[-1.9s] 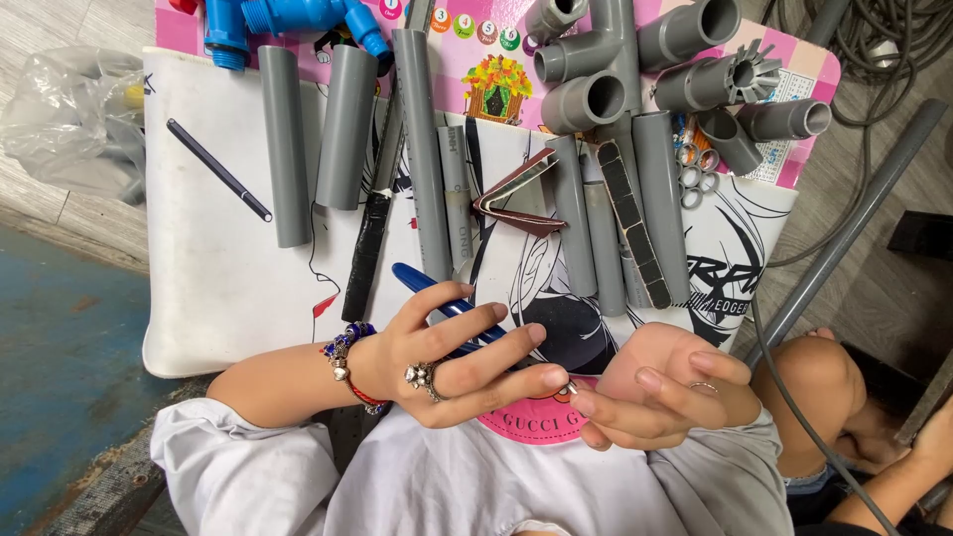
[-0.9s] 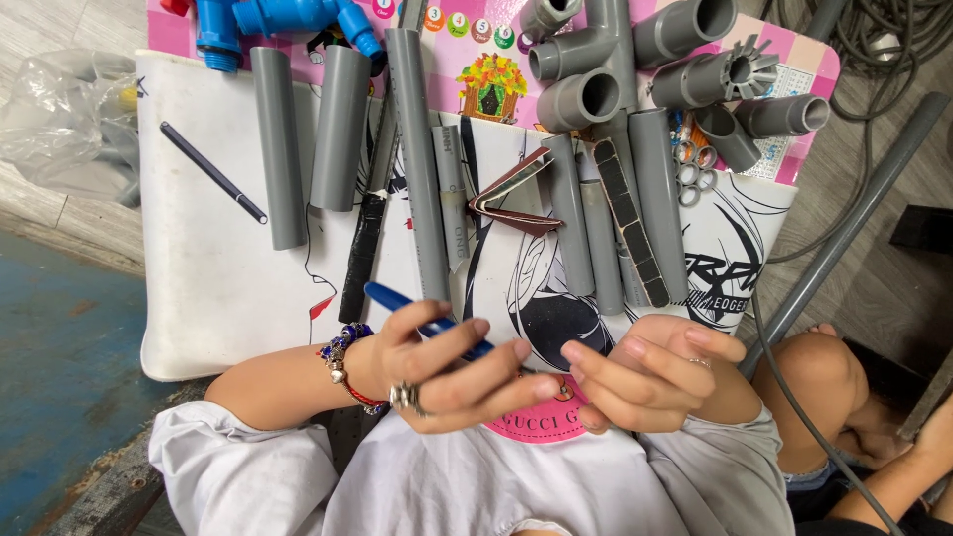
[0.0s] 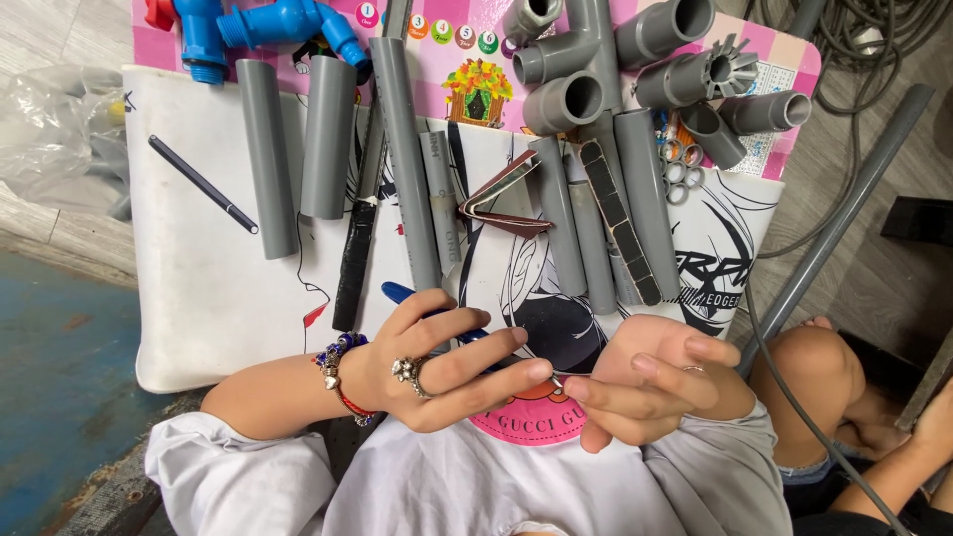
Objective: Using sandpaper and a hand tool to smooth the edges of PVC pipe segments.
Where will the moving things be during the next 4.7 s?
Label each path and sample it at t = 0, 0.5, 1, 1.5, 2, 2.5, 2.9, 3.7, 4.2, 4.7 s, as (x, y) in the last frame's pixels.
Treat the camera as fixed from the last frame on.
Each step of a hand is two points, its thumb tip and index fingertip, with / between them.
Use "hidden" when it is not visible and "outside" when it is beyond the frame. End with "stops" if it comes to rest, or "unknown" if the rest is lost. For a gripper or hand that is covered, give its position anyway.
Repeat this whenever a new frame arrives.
blue-handled flush cutters: (471, 337) (470, 337) (458, 342) (461, 337) (465, 336) (467, 336) (469, 329) (460, 313) (478, 344) (479, 338)
left hand: (538, 365)/(548, 357) (538, 365)/(550, 359) (528, 355)/(552, 372) (534, 360)/(544, 359) (538, 361)/(548, 363) (532, 361)/(551, 365) (535, 365)/(545, 354) (517, 333)/(535, 329) (530, 370)/(552, 355) (522, 382)/(552, 366)
right hand: (590, 457)/(582, 390) (589, 457)/(582, 389) (602, 441)/(592, 386) (585, 444)/(566, 406) (577, 453)/(559, 415) (578, 454)/(558, 417) (600, 464)/(572, 430) (583, 414)/(549, 381) (600, 465)/(575, 428) (590, 464)/(569, 427)

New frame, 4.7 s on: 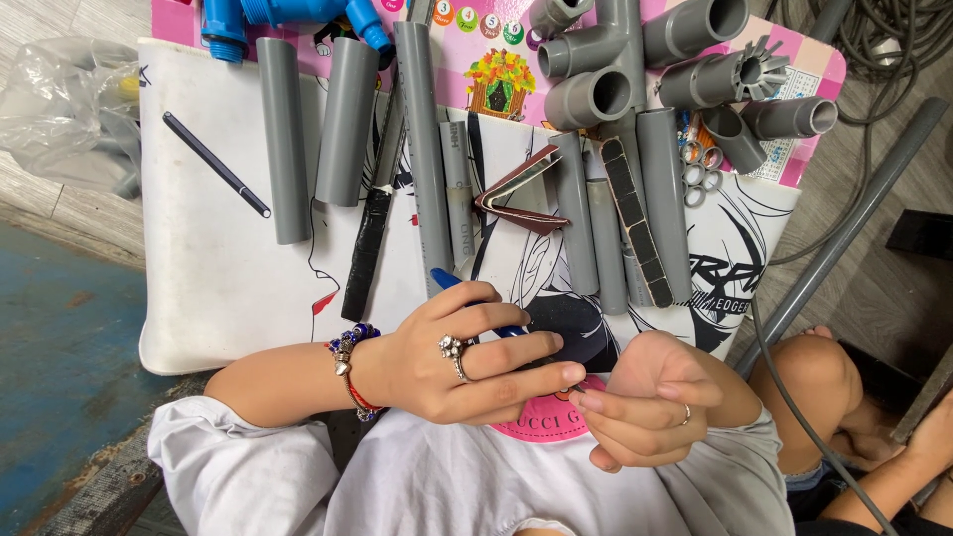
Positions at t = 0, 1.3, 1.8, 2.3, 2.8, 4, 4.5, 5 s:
blue-handled flush cutters: (500, 331) (505, 330) (501, 329) (488, 333) (483, 338) (478, 326) (488, 328) (485, 341)
left hand: (542, 377)/(575, 362) (549, 373)/(576, 359) (552, 374)/(578, 358) (550, 362)/(574, 360) (550, 354)/(574, 367) (544, 337)/(578, 374) (564, 348)/(590, 364) (555, 358)/(576, 368)
right hand: (606, 463)/(583, 425) (609, 465)/(580, 419) (603, 466)/(572, 418) (605, 461)/(580, 415) (614, 460)/(581, 414) (659, 447)/(605, 411) (575, 365)/(573, 354) (602, 462)/(592, 437)

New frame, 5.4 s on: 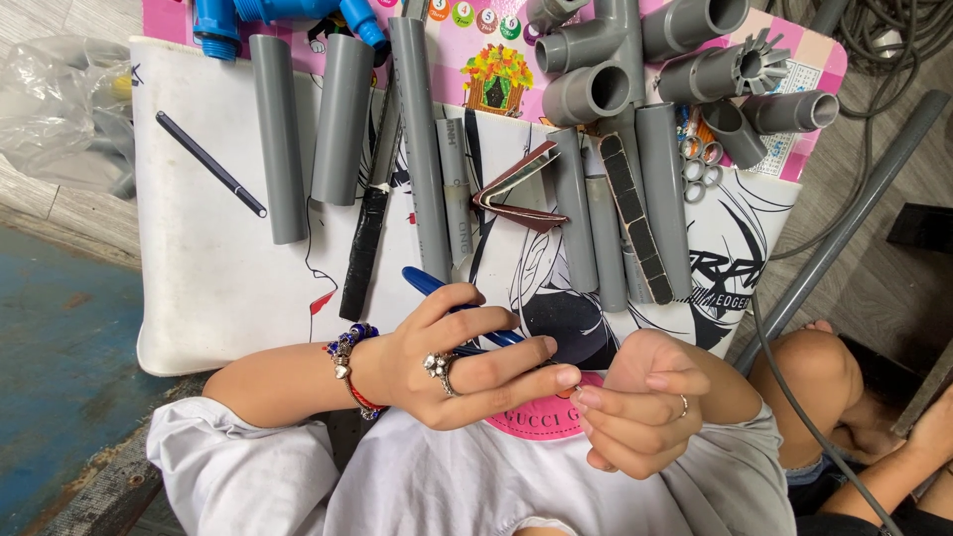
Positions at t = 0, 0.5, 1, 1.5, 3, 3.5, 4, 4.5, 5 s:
blue-handled flush cutters: (485, 331) (485, 331) (479, 333) (475, 330) (477, 304) (493, 327) (500, 331) (499, 336) (492, 338)
left hand: (543, 356)/(572, 362) (543, 360)/(573, 362) (540, 359)/(571, 362) (550, 356)/(574, 366) (534, 340)/(573, 332) (540, 361)/(566, 339) (545, 366)/(569, 350) (538, 367)/(571, 356) (553, 371)/(569, 361)
right hand: (598, 464)/(588, 432) (599, 462)/(584, 431) (606, 460)/(588, 425) (624, 456)/(597, 422) (662, 436)/(631, 387) (597, 414)/(593, 417) (598, 424)/(584, 423) (600, 439)/(583, 424) (602, 437)/(586, 421)

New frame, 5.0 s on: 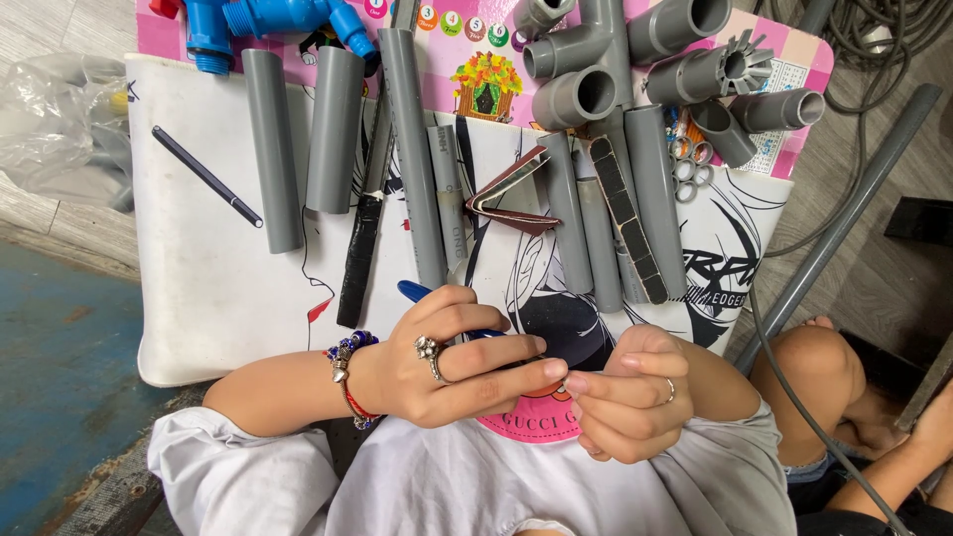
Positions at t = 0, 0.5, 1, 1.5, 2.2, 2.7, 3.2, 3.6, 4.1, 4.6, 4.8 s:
blue-handled flush cutters: (482, 339) (475, 336) (466, 331) (467, 334) (469, 335) (469, 334) (462, 324) (468, 331) stops
left hand: (544, 370)/(558, 360) (536, 362)/(559, 359) (540, 351)/(561, 363) (541, 353)/(564, 366) (538, 352)/(560, 355) (538, 350)/(560, 357) (533, 327)/(563, 351) (542, 354)/(564, 362) (542, 364)/(558, 360) (536, 360)/(559, 361) (534, 351)/(560, 351)
right hand: (595, 435)/(580, 420) (592, 434)/(583, 417) (599, 438)/(583, 412) (600, 414)/(583, 399) (601, 438)/(591, 417) (604, 435)/(589, 412) (605, 425)/(583, 406) (589, 369)/(639, 393) (601, 395)/(626, 412) (585, 385)/(597, 421) (585, 384)/(595, 414)

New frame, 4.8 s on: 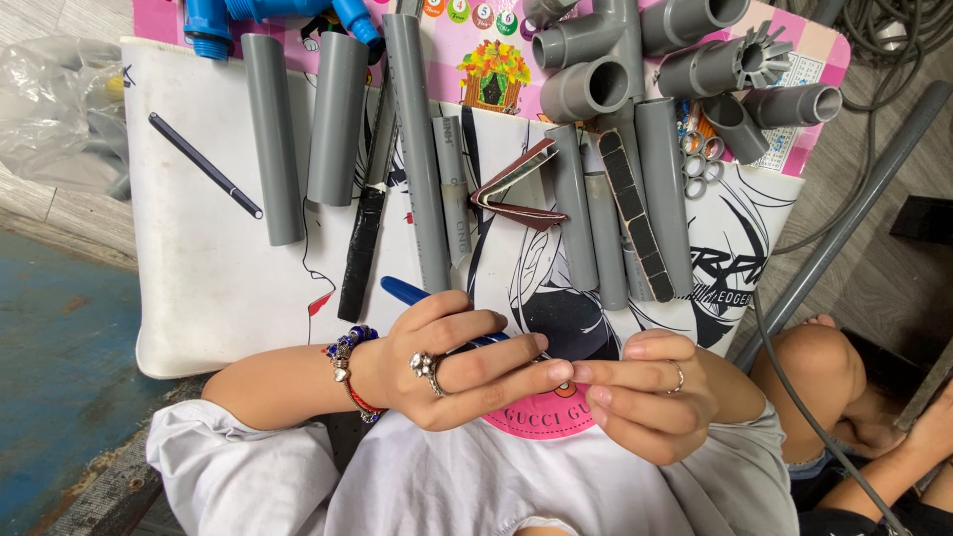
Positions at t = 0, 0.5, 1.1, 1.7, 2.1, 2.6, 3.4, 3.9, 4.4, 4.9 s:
blue-handled flush cutters: (474, 335) (469, 333) (470, 335) (479, 341) (489, 344) (487, 345) (484, 331) (498, 346) (504, 359) (499, 349)
left hand: (538, 353)/(565, 354) (542, 347)/(564, 355) (547, 355)/(564, 359) (536, 371)/(565, 365) (540, 388)/(567, 366) (531, 393)/(566, 370) (543, 362)/(568, 364) (528, 355)/(577, 387) (543, 406)/(551, 402) (542, 413)/(543, 409)
right hand: (589, 385)/(598, 417) (587, 383)/(599, 412) (586, 370)/(624, 406) (613, 371)/(610, 433) (598, 381)/(589, 434) (606, 373)/(592, 430) (591, 374)/(594, 424) (588, 390)/(569, 427) (589, 413)/(581, 437) (584, 399)/(571, 436)

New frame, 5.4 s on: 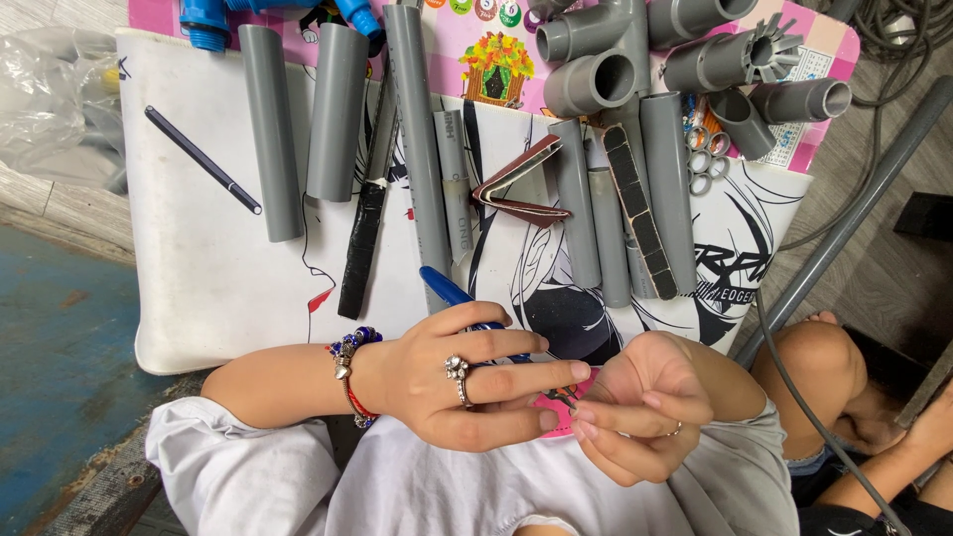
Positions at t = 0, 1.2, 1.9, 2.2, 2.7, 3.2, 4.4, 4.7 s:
blue-handled flush cutters: (497, 344) (498, 344) (498, 344) (495, 344) (487, 350) (497, 376) (586, 213) (685, 186)
left hand: (545, 409)/(548, 407) (557, 402)/(575, 402) (558, 403)/(574, 401) (549, 399)/(574, 406) (542, 402)/(554, 422) (535, 412)/(561, 399) (535, 190)/(540, 81) (443, 90)/(455, 49)
right hand: (586, 390)/(576, 432) (587, 389)/(576, 432) (583, 385)/(575, 428) (571, 394)/(576, 427) (596, 399)/(582, 423) (579, 425)/(565, 425) (579, 246)/(528, 200) (679, 221)/(624, 197)

